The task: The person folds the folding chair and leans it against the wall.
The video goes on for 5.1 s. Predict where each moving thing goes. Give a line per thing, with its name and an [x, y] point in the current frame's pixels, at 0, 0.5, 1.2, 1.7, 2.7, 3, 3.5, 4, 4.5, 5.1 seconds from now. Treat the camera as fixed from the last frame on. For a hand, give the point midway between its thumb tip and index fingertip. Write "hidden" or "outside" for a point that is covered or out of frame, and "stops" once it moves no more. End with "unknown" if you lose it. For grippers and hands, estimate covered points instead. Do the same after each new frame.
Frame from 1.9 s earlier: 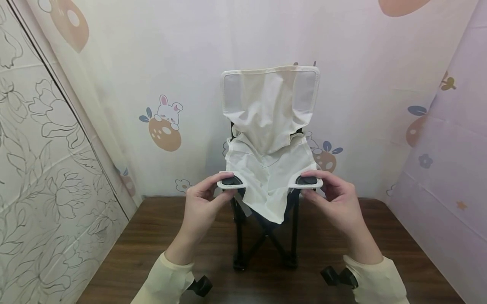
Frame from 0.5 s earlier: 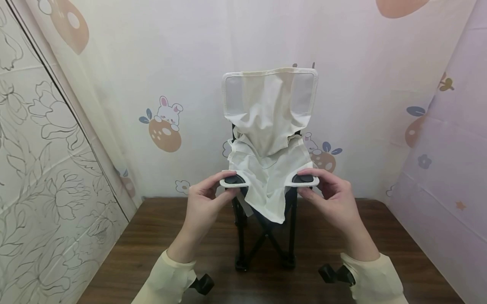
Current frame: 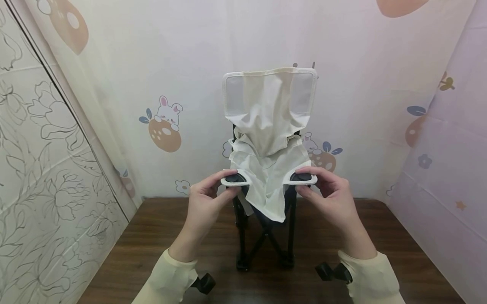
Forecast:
left hand: [244, 181] [247, 180] [249, 178] [251, 177] [254, 176] [255, 175] [257, 175] [260, 174] stops
right hand: [307, 182] [307, 180] [305, 179] [303, 178] [299, 177] [298, 177] [296, 176] [295, 176] [292, 176] [290, 175]

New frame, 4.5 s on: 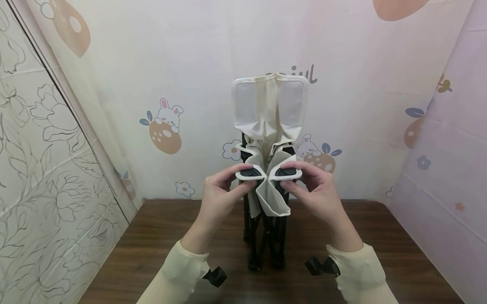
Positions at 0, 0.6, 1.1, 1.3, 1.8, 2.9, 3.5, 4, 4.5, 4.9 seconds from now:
left hand: [260, 175] [261, 175] [262, 174] [262, 174] [264, 174] [261, 173] [253, 174] [243, 198] [250, 232] [253, 242]
right hand: [292, 177] [289, 177] [287, 177] [286, 176] [285, 176] [286, 175] [296, 176] [306, 197] [291, 235] [286, 251]

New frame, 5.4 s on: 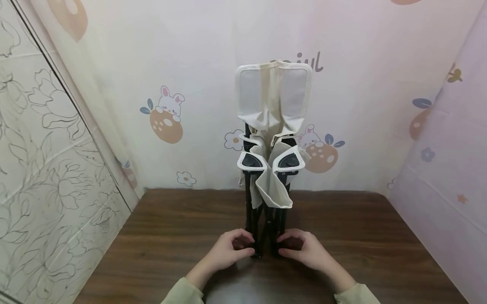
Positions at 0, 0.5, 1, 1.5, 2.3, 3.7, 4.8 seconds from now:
white folding chair with black frame: [270, 157] [270, 157] [270, 157] [270, 157] [270, 157] [267, 153] [267, 147]
left hand: [261, 248] [260, 252] [261, 257] [260, 258] [260, 257] [261, 251] [259, 241]

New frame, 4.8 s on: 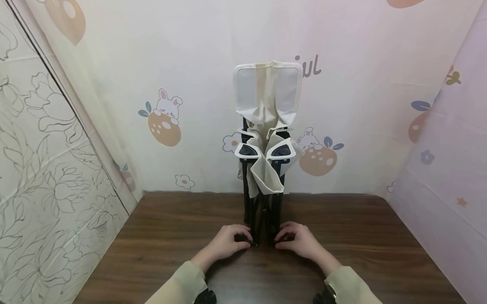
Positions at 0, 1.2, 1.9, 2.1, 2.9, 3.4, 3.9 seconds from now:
white folding chair with black frame: [266, 149] [265, 144] [266, 141] stops
left hand: [258, 244] [258, 235] [258, 230] [258, 229] [258, 226] stops
right hand: [284, 244] [283, 235] [282, 230] [282, 229] [280, 227] stops

